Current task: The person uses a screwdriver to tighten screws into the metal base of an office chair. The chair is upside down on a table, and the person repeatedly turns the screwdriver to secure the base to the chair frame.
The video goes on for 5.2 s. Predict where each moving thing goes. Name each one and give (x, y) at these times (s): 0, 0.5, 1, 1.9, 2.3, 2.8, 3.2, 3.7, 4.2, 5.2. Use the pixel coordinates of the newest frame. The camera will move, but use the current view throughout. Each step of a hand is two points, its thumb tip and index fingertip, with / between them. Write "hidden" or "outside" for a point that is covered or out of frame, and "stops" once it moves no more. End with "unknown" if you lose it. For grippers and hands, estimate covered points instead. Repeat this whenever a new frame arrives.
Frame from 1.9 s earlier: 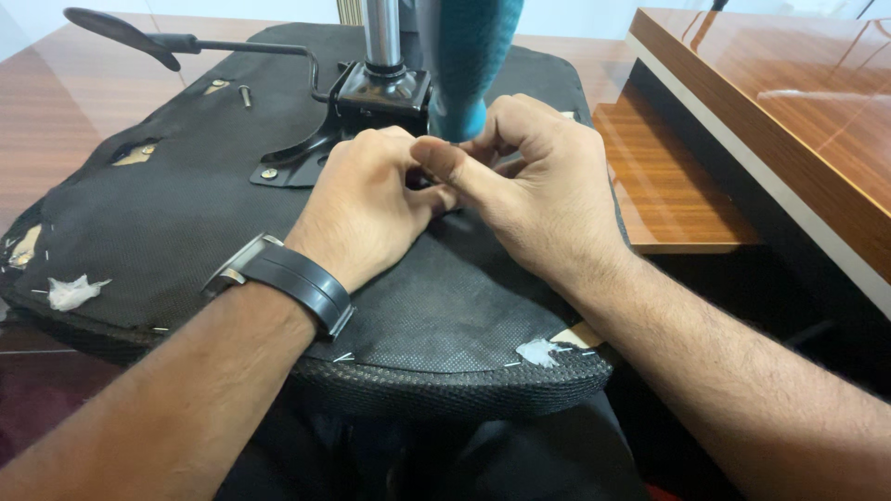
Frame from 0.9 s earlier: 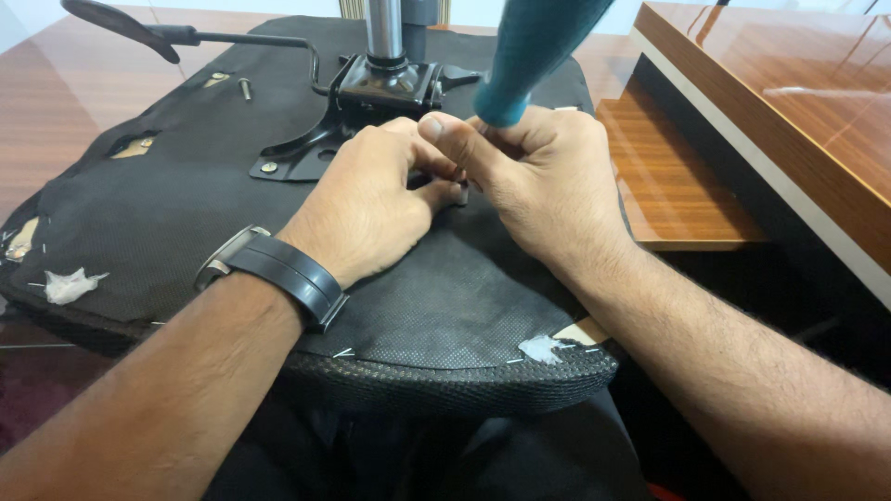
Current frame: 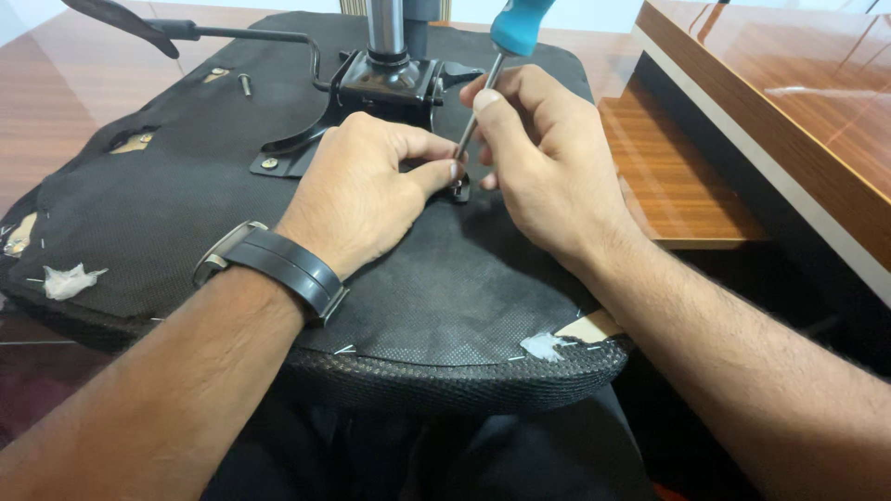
teal-handled screwdriver: (515, 33) (515, 31) (508, 31) (494, 50) (475, 49) (452, 54) (453, 51) (484, 30) (499, 39) (485, 39)
left hand: (453, 169)/(460, 157) (427, 181)/(456, 146) (431, 176)/(460, 148) (476, 152)/(478, 146) (460, 166)/(450, 165) (454, 162)/(457, 166) (445, 167)/(448, 171) (417, 161)/(461, 140) (442, 167)/(454, 161) (436, 148)/(458, 133)
right hand: (485, 100)/(466, 102) (484, 97)/(475, 87) (479, 98)/(467, 93) (454, 111)/(470, 115) (449, 110)/(463, 114) (446, 118)/(440, 104) (455, 119)/(442, 102) (459, 101)/(462, 110) (475, 101)/(457, 84) (464, 101)/(469, 105)

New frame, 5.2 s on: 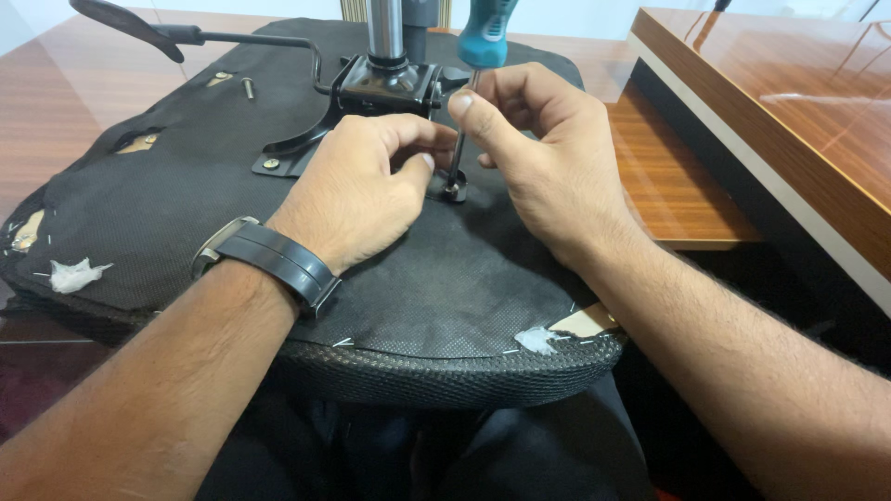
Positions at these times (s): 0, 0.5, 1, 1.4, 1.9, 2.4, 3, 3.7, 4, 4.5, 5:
teal-handled screwdriver: (483, 46) (497, 58) (486, 46) (490, 57) (482, 50) (496, 57) (489, 54) (494, 51) (495, 77) (491, 57) (484, 52)
left hand: (436, 153)/(457, 138) (448, 164)/(468, 155) (438, 158)/(454, 151) (450, 173)/(460, 162) (436, 161)/(456, 152) (449, 172)/(460, 168) (453, 174)/(457, 164) (444, 169)/(456, 152) (449, 182)/(459, 163) (450, 173)/(459, 168) (447, 172)/(459, 162)
right hand: (462, 107)/(468, 110) (473, 109)/(450, 100) (469, 109)/(455, 109) (466, 109)/(458, 99) (468, 105)/(456, 110) (477, 103)/(457, 85) (462, 108)/(479, 116) (465, 103)/(483, 114) (465, 116)/(454, 112) stops

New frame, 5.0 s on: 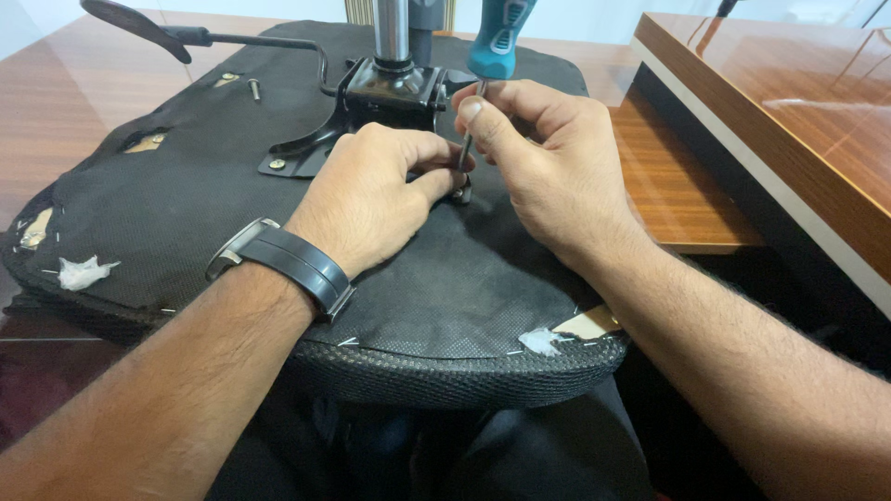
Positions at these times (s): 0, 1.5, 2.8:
teal-handled screwdriver: (491, 57) (484, 139) (433, 115)
left hand: (453, 175)/(465, 164) (357, 101)/(291, 4) (408, 135)/(426, 118)
right hand: (471, 113)/(463, 114) (438, 160)/(450, 145) (395, 155)/(421, 101)

